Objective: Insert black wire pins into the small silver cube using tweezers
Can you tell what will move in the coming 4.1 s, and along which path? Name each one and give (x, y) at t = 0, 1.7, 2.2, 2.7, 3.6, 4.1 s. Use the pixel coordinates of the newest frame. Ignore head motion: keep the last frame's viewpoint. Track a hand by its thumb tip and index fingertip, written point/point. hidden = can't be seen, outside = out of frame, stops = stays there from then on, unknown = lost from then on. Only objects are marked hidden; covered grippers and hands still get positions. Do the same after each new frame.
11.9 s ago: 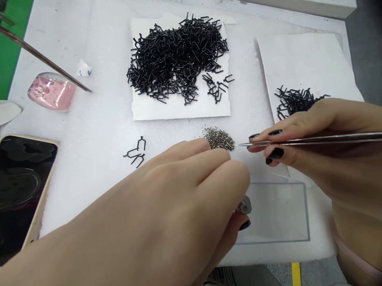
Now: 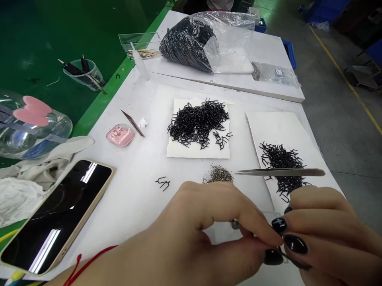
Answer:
steel tweezers: (282, 172) hidden (283, 171) (278, 174) (270, 178) (273, 177)
small silver cube: (235, 224) (260, 232) (254, 221) (252, 218) stops
black forked wire pin: (291, 259) hidden (277, 220) (273, 219) (265, 218) (269, 219)
left hand: (256, 244)/(284, 254) (256, 247)/(269, 236) (254, 230)/(261, 232) (251, 229)/(254, 228) stops

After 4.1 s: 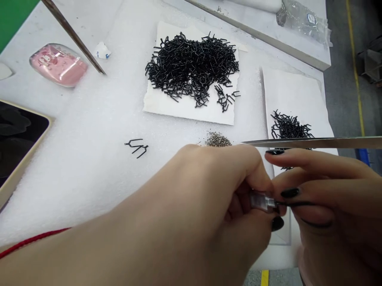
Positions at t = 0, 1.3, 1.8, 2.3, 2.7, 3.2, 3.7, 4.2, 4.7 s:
steel tweezers: (316, 143) (309, 141) (320, 139) (331, 137) (347, 137) (346, 137) (349, 135) (348, 136) (357, 134)
small silver cube: (263, 201) (255, 195) (263, 204) (271, 214) (280, 209) (285, 200) (291, 191) stops
black forked wire pin: (296, 205) (284, 195) (303, 196) (324, 196) (330, 191) (324, 200) (308, 211) (311, 216) (322, 218)
left hand: (255, 213)/(270, 215) (251, 201)/(263, 203) (286, 238)/(274, 241) (252, 208)/(273, 222) (264, 211)/(278, 214) (276, 224)/(289, 211) unknown
right hand: (301, 196)/(281, 213) (281, 185)/(265, 198) unknown

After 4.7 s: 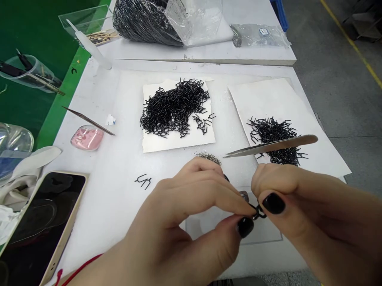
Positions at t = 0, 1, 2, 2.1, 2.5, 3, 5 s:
steel tweezers: (272, 146) (271, 147) (268, 147) (268, 147) (272, 144) (277, 139) hidden
small silver cube: (244, 196) (240, 204) hidden hidden hidden hidden (229, 214)
left hand: (227, 211)/(260, 227) (232, 204)/(248, 203) (228, 203)/(221, 213) (226, 203)/(219, 215) (225, 206)/(220, 218) (225, 204)/(219, 216) (246, 234)/(249, 221)
right hand: (259, 193)/(257, 214) (301, 145)/(309, 158) unknown

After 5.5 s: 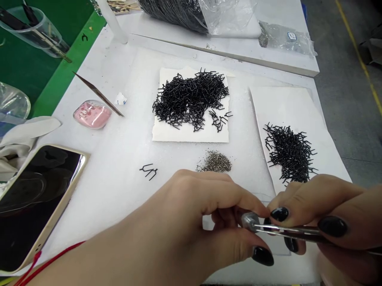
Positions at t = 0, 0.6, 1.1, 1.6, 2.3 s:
steel tweezers: hidden (320, 157) (308, 156) stops
left hand: (264, 241)/(281, 235) (253, 247)/(275, 227) (241, 236)/(267, 229) (241, 235)/(269, 225) (236, 235)/(264, 229)

